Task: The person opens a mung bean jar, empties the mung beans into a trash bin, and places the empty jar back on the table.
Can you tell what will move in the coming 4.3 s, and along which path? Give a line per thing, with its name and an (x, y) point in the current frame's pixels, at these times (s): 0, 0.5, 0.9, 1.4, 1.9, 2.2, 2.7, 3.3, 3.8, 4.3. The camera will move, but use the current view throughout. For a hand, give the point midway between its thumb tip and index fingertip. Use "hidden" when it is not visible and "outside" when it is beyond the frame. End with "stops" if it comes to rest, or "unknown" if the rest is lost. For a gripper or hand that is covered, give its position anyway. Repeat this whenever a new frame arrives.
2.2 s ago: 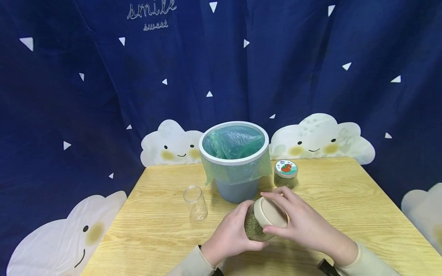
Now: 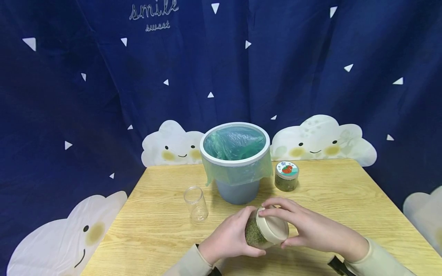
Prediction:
beige jar lid: (274, 225) (272, 222) (273, 219) (273, 218) (273, 220) (274, 222) (272, 222) (272, 217) stops
right hand: (273, 230) (270, 227) (270, 218) (269, 215) (268, 219) (270, 222) (274, 224) (271, 213) stops

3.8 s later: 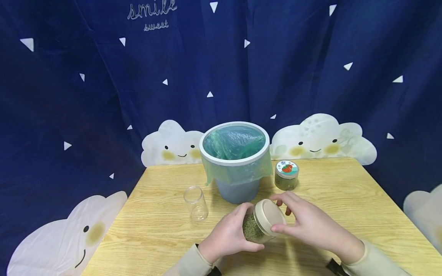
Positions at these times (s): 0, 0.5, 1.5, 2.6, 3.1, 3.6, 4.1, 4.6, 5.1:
clear mung bean jar: (259, 225) (259, 224) (259, 223) (256, 221) (254, 216) (250, 214) stops
beige jar lid: (271, 216) (271, 216) (271, 216) (273, 211) (290, 203) (313, 205) (330, 216) (336, 222) (339, 224)
left hand: (262, 226) (261, 225) (261, 225) (259, 224) (255, 218) stops
right hand: (271, 213) (270, 214) (276, 216) (271, 211) (287, 201) (308, 203) (325, 213) (332, 221) (334, 222)

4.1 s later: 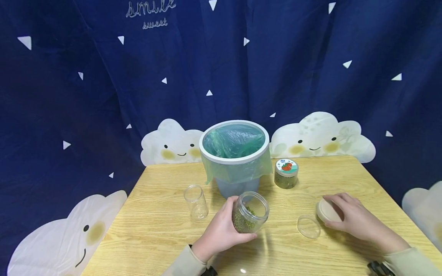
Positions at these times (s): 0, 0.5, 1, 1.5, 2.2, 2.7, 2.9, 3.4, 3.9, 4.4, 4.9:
clear mung bean jar: (250, 213) (250, 213) (250, 213) (250, 214) (245, 214) (244, 212) (243, 212) (242, 211) (242, 211) (239, 209) (238, 209)
beige jar lid: (330, 213) (336, 219) (339, 221) (339, 221) (342, 223) stops
left hand: (251, 216) (252, 217) (253, 217) (252, 217) (247, 217) (246, 216) (246, 215) (245, 215) (244, 214) (242, 212) (240, 212)
right hand: (325, 211) (332, 218) (334, 220) (333, 219) (327, 193) (320, 173) (314, 164) (301, 151) (282, 145) (267, 146) (265, 148)

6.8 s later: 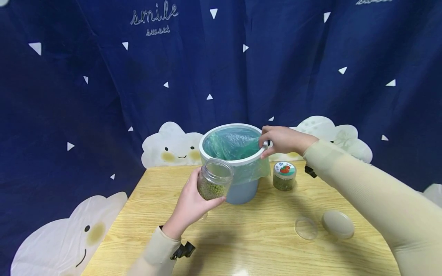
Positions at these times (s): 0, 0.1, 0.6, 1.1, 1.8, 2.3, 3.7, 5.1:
clear mung bean jar: (215, 180) (213, 175) (204, 158) (196, 145) (196, 141) stops
left hand: (218, 183) (216, 179) (207, 161) (198, 149) (197, 145) (197, 143) stops

